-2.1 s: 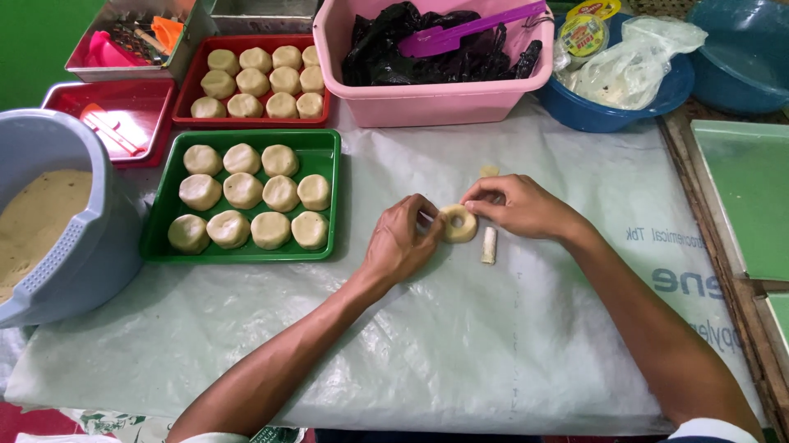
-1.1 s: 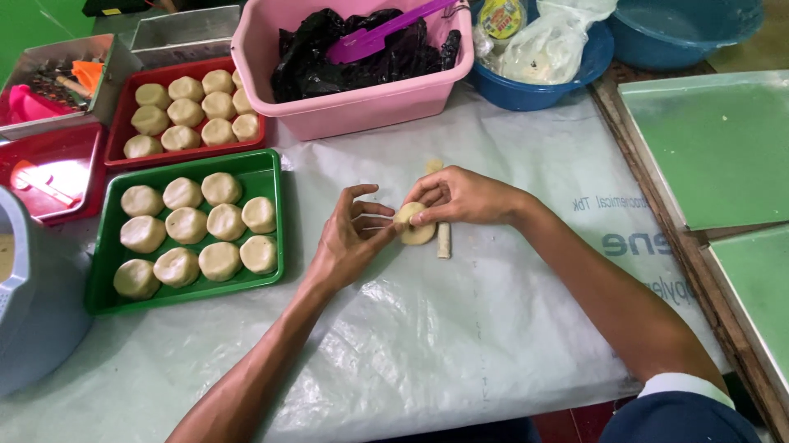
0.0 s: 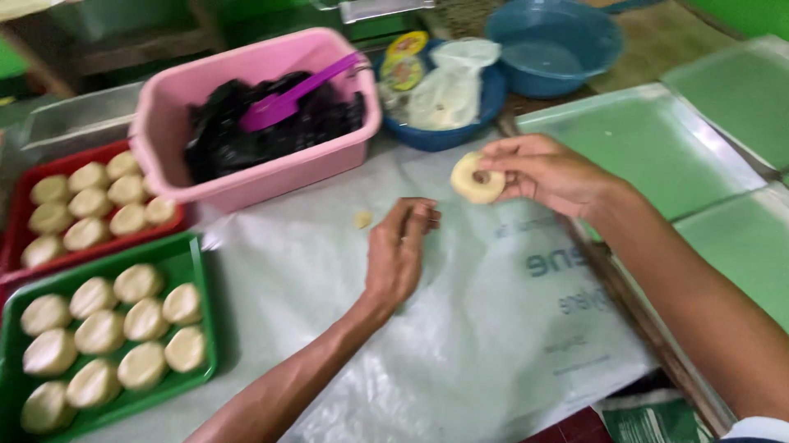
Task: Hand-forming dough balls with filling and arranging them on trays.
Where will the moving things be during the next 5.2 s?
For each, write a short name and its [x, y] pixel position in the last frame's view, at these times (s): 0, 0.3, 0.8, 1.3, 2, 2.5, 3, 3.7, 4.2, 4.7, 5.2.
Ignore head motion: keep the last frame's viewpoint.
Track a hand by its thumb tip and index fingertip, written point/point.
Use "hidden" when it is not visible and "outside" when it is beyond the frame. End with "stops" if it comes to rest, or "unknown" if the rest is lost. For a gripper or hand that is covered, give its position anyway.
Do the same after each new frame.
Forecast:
pale dough ring: [478, 177] [570, 143] [552, 144] [546, 141] [553, 138] [553, 138] [545, 143] stops
left hand: [418, 208]/[435, 208] [551, 229]/[586, 212] [572, 239]/[597, 239] [579, 237]/[599, 237] [590, 235]/[600, 234] [589, 238]/[598, 234] [578, 258]/[602, 246] [342, 359]/[345, 353] [227, 346]/[221, 344] [226, 349]/[216, 354] [223, 350]/[217, 345]
right hand: [491, 159]/[475, 158] [588, 127]/[575, 127] [557, 131]/[556, 132] [548, 134]/[550, 128] [564, 145]/[568, 126] [560, 156]/[559, 116] [558, 144]/[549, 114] [272, 258]/[242, 248] [108, 306]/[79, 309] [154, 291]/[132, 283] [134, 296]/[137, 289]

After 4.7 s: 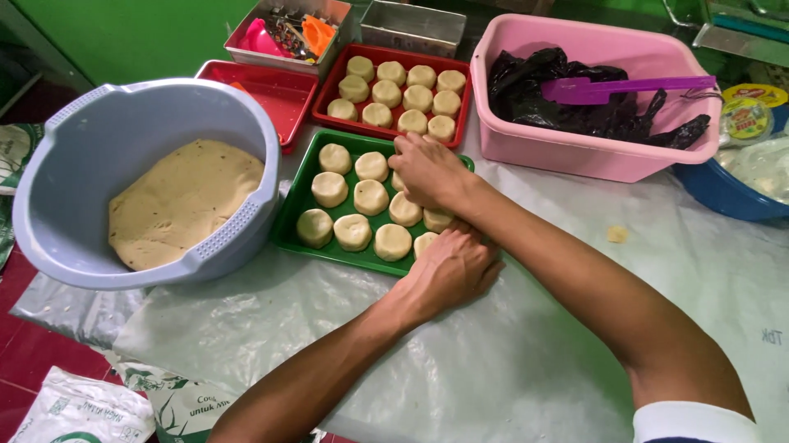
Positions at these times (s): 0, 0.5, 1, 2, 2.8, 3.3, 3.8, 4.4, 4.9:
round pale dough piece: [402, 177] [408, 181] [421, 180] [562, 216] [570, 258] [555, 263] [557, 260] [556, 266] [557, 252]
left hand: [499, 265]/[479, 264] [500, 265]/[489, 257] [502, 266]/[495, 254] [576, 213]/[563, 217] [586, 272]/[577, 253] [567, 257]/[559, 247] [580, 268]/[563, 237] [581, 267]/[555, 230] [580, 277]/[549, 223]
right hand: [411, 184]/[402, 169] [413, 180]/[411, 176] [422, 186]/[428, 172] [569, 252]/[578, 193] [545, 271]/[560, 230] [538, 278]/[553, 218] [541, 272]/[546, 239] [539, 275]/[547, 235] [544, 271]/[553, 229]

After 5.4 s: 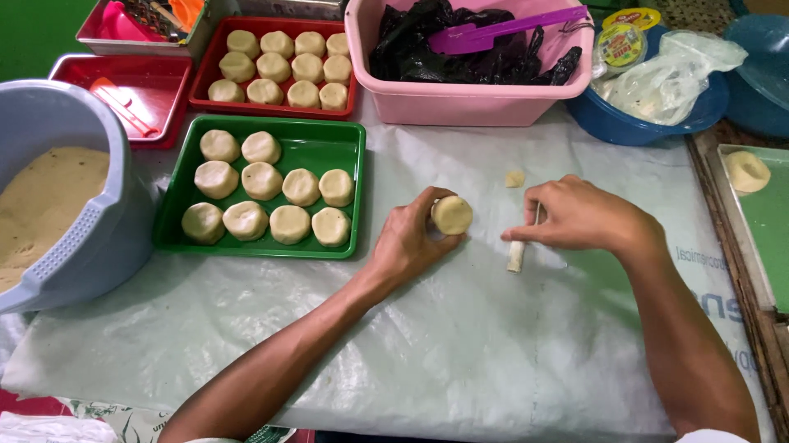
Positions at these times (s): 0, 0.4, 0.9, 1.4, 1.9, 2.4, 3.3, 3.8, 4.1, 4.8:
round pale dough piece: [451, 215] [464, 224] [464, 222] [468, 222] [465, 221] [463, 224] stops
small white cutter tube: [517, 253] [518, 219] [475, 213] [492, 213] [486, 213] [481, 218] [476, 228] [473, 221] stops
left hand: [457, 240]/[451, 201] [480, 247]/[459, 198] [480, 251]/[460, 201] stops
right hand: [510, 240]/[541, 234] [517, 234]/[519, 215] [474, 211]/[466, 194] [483, 213]/[474, 199] [480, 215]/[472, 201] [480, 213]/[470, 211] [474, 224]/[467, 220] [461, 224]/[474, 214] [468, 229]/[464, 220] [461, 226]/[470, 218]

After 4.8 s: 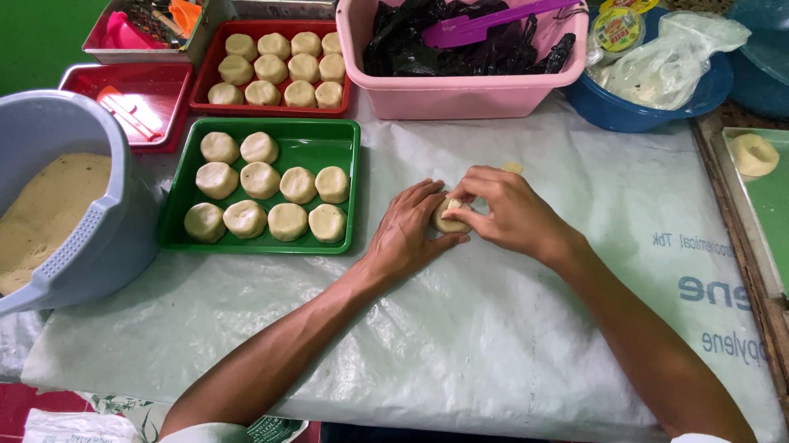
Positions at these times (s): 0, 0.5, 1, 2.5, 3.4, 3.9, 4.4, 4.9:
small white cutter tube: [454, 206] [455, 205] [454, 204] [455, 205] [479, 180] [474, 179] [471, 198] [471, 209]
left hand: [466, 242]/[448, 196] [464, 245]/[448, 194] [469, 251]/[429, 159] [468, 254]/[439, 170] [471, 247]/[452, 215] [466, 245]/[453, 219] [463, 226]/[458, 207] [462, 227]/[461, 219]
right hand: [451, 214]/[460, 206] [444, 213]/[463, 201] [448, 215]/[460, 200] [450, 214]/[456, 200] [478, 174]/[486, 160] [475, 178]/[478, 164] [483, 178]/[482, 170] [477, 188]/[476, 186]

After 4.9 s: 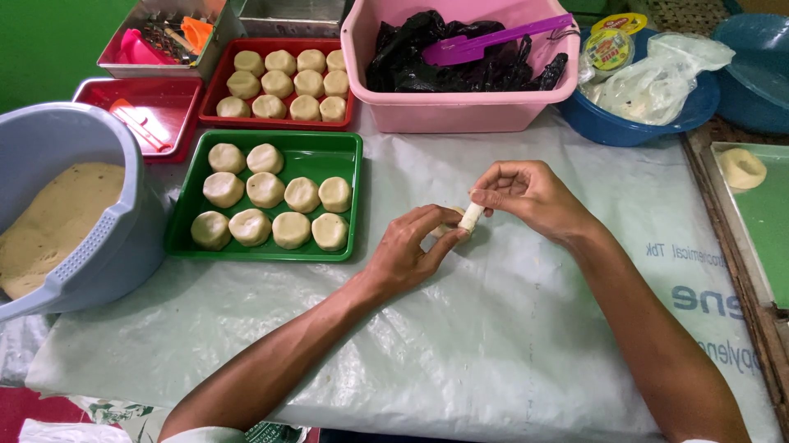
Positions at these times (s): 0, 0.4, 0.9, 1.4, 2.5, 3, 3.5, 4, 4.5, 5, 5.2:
round pale dough piece: [451, 225] [451, 225] [451, 225] [451, 225] [456, 222] [458, 224] [459, 230] [456, 216] [460, 199] [468, 196] [513, 175]
small white cutter tube: [471, 217] [473, 220] [491, 177] [490, 202] hidden hidden hidden hidden [494, 217] stops
left hand: [462, 233]/[461, 226] [461, 237]/[462, 231] [444, 201]/[448, 197] [441, 216]/[435, 200] [447, 230]/[432, 222] [451, 232]/[429, 208] [455, 253]/[435, 202] [445, 217]/[416, 175] [445, 213]/[422, 179] [455, 207]/[439, 180] [491, 193]/[479, 170]
right hand: [476, 196]/[476, 195] [480, 205]/[481, 200] [505, 163]/[504, 155] [499, 194]/[498, 188] [458, 223]/[450, 207] [459, 225]/[449, 209] [466, 235]/[454, 223] [459, 216]/[449, 197] [461, 204]/[452, 188] [471, 190]/[463, 177] [521, 165]/[514, 154]

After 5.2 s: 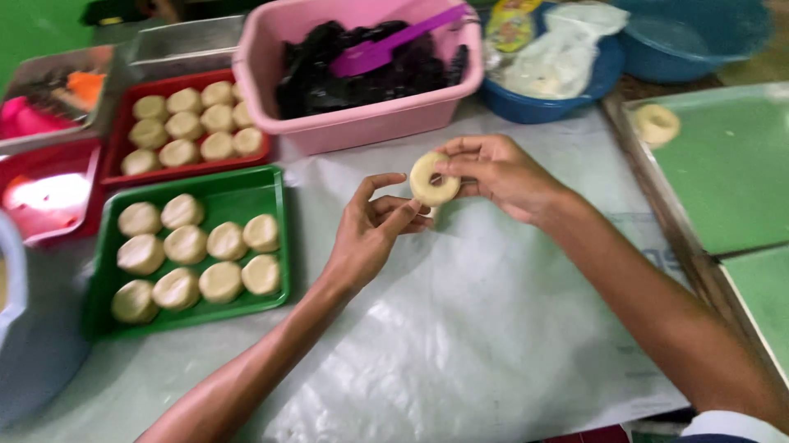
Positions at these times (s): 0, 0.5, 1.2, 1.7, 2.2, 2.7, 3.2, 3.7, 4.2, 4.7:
round pale dough piece: [434, 178] [738, 103] [717, 115] [718, 114] [715, 118] [711, 121] [711, 121] [711, 121] hidden hidden
left hand: [414, 202]/[402, 179] [625, 227]/[624, 208] [709, 228]/[707, 197] [712, 230]/[705, 198] [709, 238]/[701, 199] [705, 244]/[689, 211] [669, 288]/[660, 264] [447, 319]/[448, 313] [301, 285]/[292, 279] [276, 291]/[274, 289]
right hand: [440, 166]/[432, 156] [771, 88]/[756, 88] [738, 96]/[735, 97] [744, 100]/[742, 96] [738, 107]/[739, 98] [748, 129]/[735, 115] [756, 88]/[759, 76] [480, 156]/[472, 151] [238, 226]/[236, 218] [166, 228]/[153, 221]

